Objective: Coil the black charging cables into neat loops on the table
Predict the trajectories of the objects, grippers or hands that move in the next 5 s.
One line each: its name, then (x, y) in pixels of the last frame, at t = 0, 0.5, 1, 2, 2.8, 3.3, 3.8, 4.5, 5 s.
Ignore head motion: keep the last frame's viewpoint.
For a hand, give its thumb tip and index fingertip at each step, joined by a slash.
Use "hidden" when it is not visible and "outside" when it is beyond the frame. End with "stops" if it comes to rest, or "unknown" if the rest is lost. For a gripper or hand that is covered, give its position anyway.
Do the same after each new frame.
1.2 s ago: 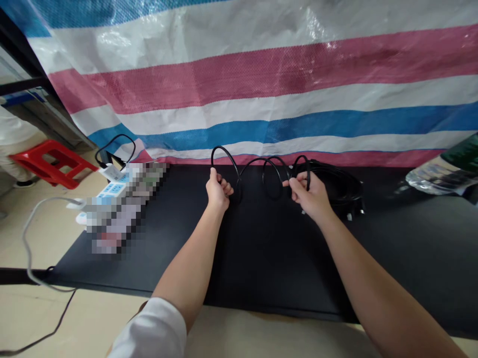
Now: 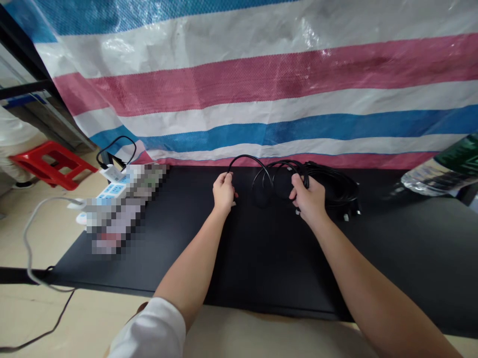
black charging cable: (269, 176) (275, 194) (268, 188) (254, 185) (240, 178) stops
left hand: (231, 173)/(235, 175) (256, 176)/(248, 192) (245, 180)/(243, 172) (263, 204)/(265, 205) (246, 193)/(248, 190) (254, 197)/(241, 181) (262, 195)/(241, 180) (178, 176)/(160, 178) (191, 174)/(186, 168)
right hand: (290, 170)/(294, 187) (297, 177)/(293, 193) (276, 180)/(282, 190) (271, 186)/(270, 187) (255, 200)/(256, 187) (299, 175)/(302, 169) unknown

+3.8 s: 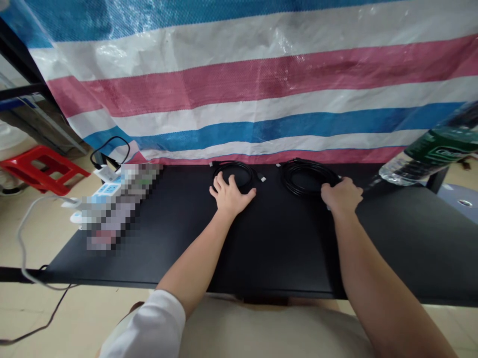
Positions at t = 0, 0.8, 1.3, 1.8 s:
left hand: (252, 190)/(233, 177) (171, 174)/(154, 176) (184, 171)/(179, 166) (288, 221)/(282, 187)

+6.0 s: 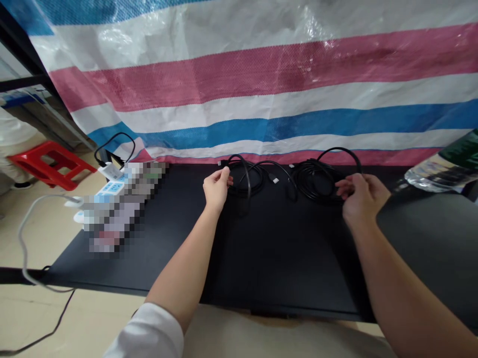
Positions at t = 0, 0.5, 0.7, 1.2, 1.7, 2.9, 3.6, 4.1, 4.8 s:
black charging cable: (284, 171) (288, 171) (307, 169) (307, 169) (296, 182) (285, 184) (281, 185) (262, 173) (260, 170)
right hand: (350, 166)/(348, 179) (345, 169)/(341, 184) (343, 171)/(353, 181) (311, 175)/(330, 186) unknown

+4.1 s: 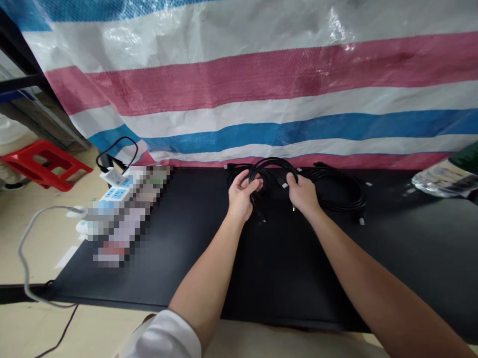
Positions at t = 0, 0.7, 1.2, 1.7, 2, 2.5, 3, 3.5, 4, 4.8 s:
black charging cable: (273, 179) (272, 175) (268, 173) (257, 173) (257, 175) (256, 178) (256, 176) (260, 178) (274, 184) (296, 190)
black charging cable: hidden hidden hidden hidden hidden hidden hidden hidden (348, 192) (338, 189)
left hand: (260, 178)/(249, 171) (258, 188)/(245, 173) (248, 184)/(240, 174) (236, 180)/(228, 173) (243, 187)/(231, 171) (247, 187)/(234, 172) (255, 190)/(242, 176) (258, 191)/(246, 180) (256, 190)/(250, 180) (260, 184)/(251, 178)
right hand: (283, 169)/(289, 186) (285, 166)/(285, 183) (284, 169)/(280, 181) (262, 182)/(274, 160) (264, 183)/(278, 160) (267, 180)/(271, 166) (257, 184)/(265, 175) (265, 180)/(269, 180) (296, 179)/(298, 167) (352, 196)/(357, 189)

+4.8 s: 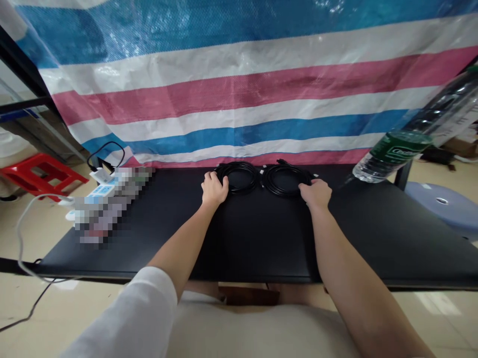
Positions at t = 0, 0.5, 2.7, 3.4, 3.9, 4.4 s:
black charging cable: (286, 180) (289, 173) (265, 185) (280, 170) (269, 166) (261, 169)
left hand: (223, 178)/(218, 174) (216, 179)/(212, 176) (210, 163)/(204, 182) (231, 174)/(229, 185) (197, 157)/(199, 175) (235, 171)/(234, 188)
right hand: (299, 186)/(304, 180) (310, 167)/(310, 170) (337, 162)/(339, 169) (307, 163)/(320, 173) (338, 155)/(324, 174) (269, 174)/(279, 181)

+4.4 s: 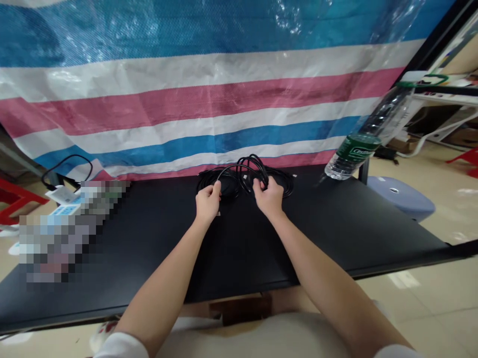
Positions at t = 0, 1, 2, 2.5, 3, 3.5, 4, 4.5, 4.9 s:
black charging cable: (243, 175) (215, 181) (217, 185) stops
black charging cable: (278, 182) (278, 182) (278, 182) (278, 182) (278, 182) (272, 184) (279, 180) (242, 177) (237, 188)
left hand: (219, 179)/(219, 196) (204, 184)/(199, 186) (133, 192)/(98, 191) unknown
right hand: (252, 179)/(262, 185) (222, 163)/(225, 170) (269, 173)/(279, 166) (274, 172)/(284, 167) (278, 175)/(289, 171) (290, 177)/(288, 178) unknown

